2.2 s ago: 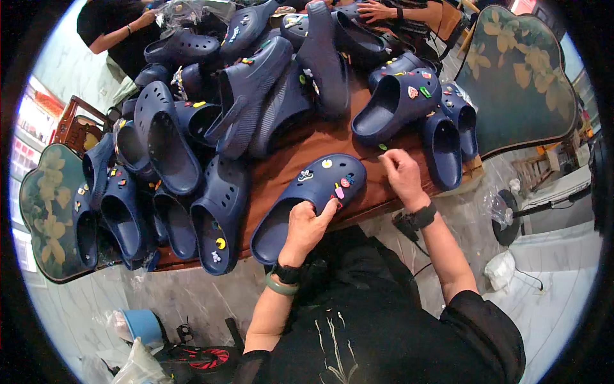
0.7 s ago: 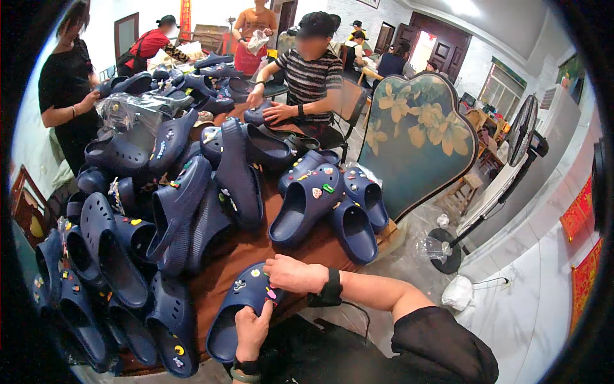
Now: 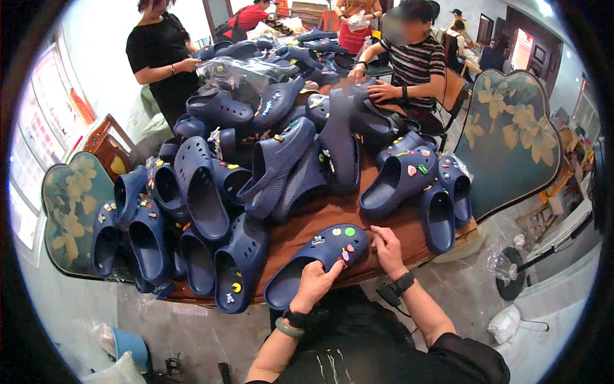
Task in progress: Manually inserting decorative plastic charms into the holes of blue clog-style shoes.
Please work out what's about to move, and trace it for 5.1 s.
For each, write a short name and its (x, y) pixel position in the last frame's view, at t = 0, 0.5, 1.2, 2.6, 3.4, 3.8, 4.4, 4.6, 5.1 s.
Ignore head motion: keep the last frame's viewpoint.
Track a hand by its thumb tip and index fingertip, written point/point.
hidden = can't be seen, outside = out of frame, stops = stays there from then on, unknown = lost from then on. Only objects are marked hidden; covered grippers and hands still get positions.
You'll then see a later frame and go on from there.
navy clog with bow and round charms: (317, 261) (320, 257) (318, 260) (322, 258) (323, 262) (320, 256) (240, 152) stops
round green charm: (350, 231) (343, 235) (350, 234) (351, 229) (351, 230) (346, 208) hidden hidden hidden
left hand: (341, 262)/(337, 264) (329, 270)/(327, 267) (341, 268)/(338, 262) (290, 273)/(278, 273) (287, 282)/(282, 273) (282, 293)/(288, 266) (208, 184)/(219, 176) (215, 187)/(226, 181) (300, 239)/(294, 223)
right hand: (373, 237)/(368, 230) (366, 245)/(362, 236) (370, 242)/(365, 235) (373, 241)/(369, 233) (373, 243)/(368, 233) (371, 244)/(366, 236) (363, 245)/(360, 239) (361, 246)/(359, 240) (378, 210)/(406, 206)

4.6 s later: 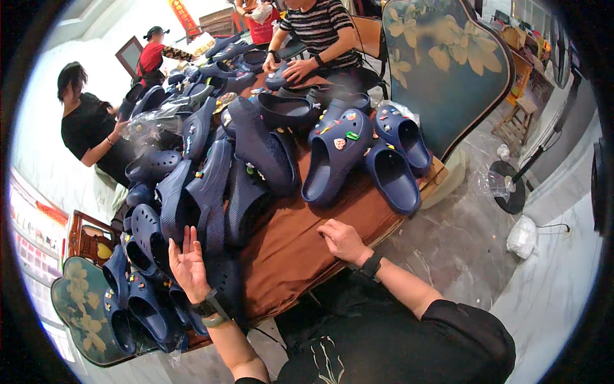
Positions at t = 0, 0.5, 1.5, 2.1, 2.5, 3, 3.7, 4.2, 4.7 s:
navy clog with five colorful charms: (337, 156) (335, 155) (289, 258) (284, 268) stops
yellow charm: (324, 131) (324, 131) (286, 235) hidden hidden hidden hidden hidden hidden
pink and teal charm: (351, 116) (351, 116) (318, 220) hidden hidden hidden hidden (337, 215) hidden
green rectangular charm: (352, 136) (352, 136) (316, 250) hidden hidden hidden (327, 250) (331, 249) (333, 250)
white and red charm: (340, 143) (340, 143) (303, 261) hidden hidden hidden hidden hidden hidden
left hand: (170, 243)/(177, 233) (255, 259)/(248, 244) (258, 287)/(255, 283) (315, 265)/(311, 273) (316, 263)/(310, 273) (313, 263)/(312, 267) (313, 261)/(311, 267) (312, 262)/(312, 267) (315, 261)/(310, 273)
right hand: (326, 235)/(321, 231) (329, 194)/(358, 175) (350, 237)/(349, 238) (277, 242)/(287, 237) (278, 239)/(287, 237) (278, 237)/(287, 236) (292, 206)/(302, 213) (326, 231)/(320, 213) (311, 214)/(321, 217)

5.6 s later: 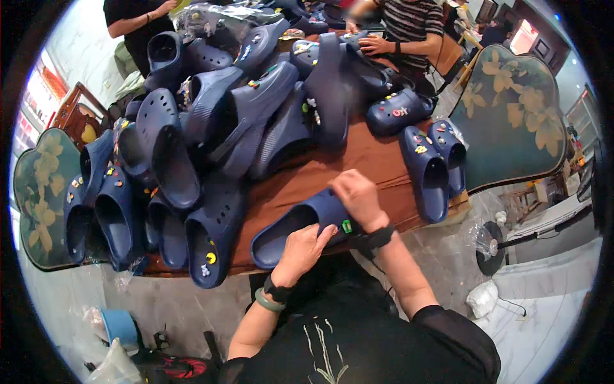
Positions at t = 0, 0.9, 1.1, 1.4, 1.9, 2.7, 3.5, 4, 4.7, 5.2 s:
yellow charm: hidden hidden hidden (383, 196) (381, 209) (377, 230) (339, 247) (341, 247) (366, 207) (378, 185)
green rectangular charm: (346, 227) (344, 229) (342, 230) (347, 224) (344, 227) (358, 225) (332, 234) hidden hidden (374, 175)
white and red charm: hidden hidden hidden hidden (327, 233) (328, 233) (324, 232) (324, 236) (347, 196) (359, 174)
left hand: (332, 230)/(325, 235) (329, 232)/(323, 235) (328, 235)/(321, 236) (333, 227)/(321, 233) (327, 227)/(329, 229) (332, 224)/(332, 225) (324, 219)/(313, 235) (322, 217)/(305, 233) (332, 221)/(327, 225) (330, 220)/(323, 235)
right hand: (338, 181)/(343, 184) (325, 184)/(333, 189) (324, 189)/(337, 194) (361, 187)/(366, 193) (337, 235)/(343, 216) (359, 221)/(361, 221) (324, 238)/(332, 224) (324, 239)/(330, 232) (369, 176)/(364, 175) (374, 172)/(373, 166)

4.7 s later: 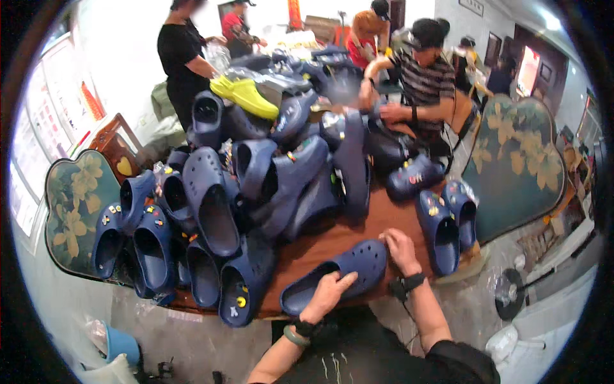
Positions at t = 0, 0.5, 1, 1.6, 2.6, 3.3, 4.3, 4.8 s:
yellow charm: (385, 263) (397, 243) (399, 242) (401, 240) (401, 240) (397, 240) (365, 248) (362, 251)
white and red charm: (368, 253) (380, 233) (367, 240) (342, 251) stops
right hand: (389, 235)/(384, 234) (393, 232)/(392, 226) (369, 247)/(371, 241) (351, 254)/(346, 252) (355, 261)/(348, 258) (400, 242)/(400, 238) (370, 253)/(369, 246) (377, 257)/(366, 251)

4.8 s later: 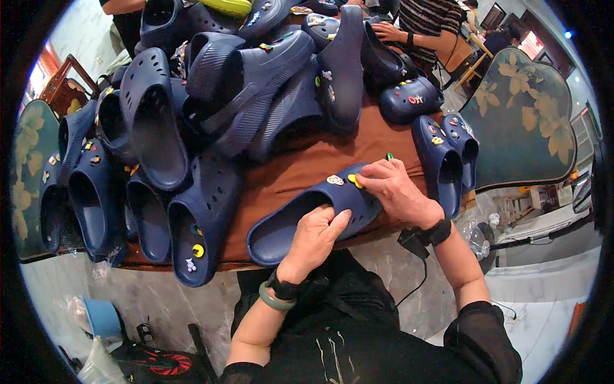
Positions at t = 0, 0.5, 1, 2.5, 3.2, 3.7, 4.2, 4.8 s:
yellow charm: (353, 180) (348, 175) (353, 175) (350, 171) (346, 167) stops
pink and teal charm: (396, 182) (396, 182) (396, 182) (396, 182) (396, 182) (396, 182) (380, 189) (352, 206)
green rectangular charm: (390, 156) (390, 156) (386, 155) hidden (342, 216) (337, 216) (333, 215) (335, 212)
white and red charm: (335, 180) (332, 177) (330, 176) (329, 173) stops
left hand: (346, 213)/(341, 221) (342, 209)/(338, 217) (337, 207)/(338, 217) (342, 209)/(328, 219) stops
right hand: (372, 190)/(359, 180) (371, 188)/(356, 177) (383, 159)/(386, 155) (336, 214)/(350, 211) (350, 235)/(345, 217) (346, 229)/(345, 218) (380, 196)/(385, 190) (358, 221)/(355, 207)

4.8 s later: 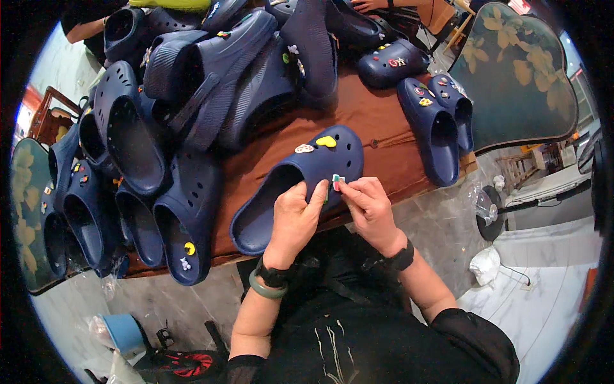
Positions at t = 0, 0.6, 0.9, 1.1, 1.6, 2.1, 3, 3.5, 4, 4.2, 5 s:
yellow charm: (326, 141) (325, 141) (326, 142) (325, 142) (327, 143) (327, 144) (339, 141) (335, 142) (329, 142) (330, 143) (317, 144)
pink and teal charm: (338, 182) (338, 182) (339, 183) (338, 183) (340, 183) (341, 185) (351, 181) (348, 180) (344, 180) (345, 181) (332, 182)
small dark red charm: (373, 143) (373, 143) (370, 144) (357, 143) (348, 149) (348, 151) hidden hidden hidden hidden hidden
white and red charm: (304, 149) (303, 148) (303, 149) (302, 149) (306, 149) (306, 151) (321, 147) (319, 147) (311, 148) (313, 148) (295, 152)
left hand: (324, 184)/(310, 201) (331, 189)/(316, 193) (331, 191)/(318, 191) (333, 190)/(321, 188) (335, 191)/(319, 197) (335, 193)/(320, 200) (348, 188)/(323, 202) (353, 187)/(323, 202) (341, 183)/(317, 197) (317, 183)/(305, 191) (293, 234)/(283, 222)
right hand: (347, 197)/(340, 183) (374, 150)/(375, 142) (370, 148)/(372, 139) (358, 152)/(358, 142) (357, 170)/(351, 148) (366, 170)/(349, 150) (358, 148)/(365, 144) (352, 152)/(351, 134) (348, 148)/(341, 141) (352, 148)/(347, 140) (344, 150)/(342, 141)

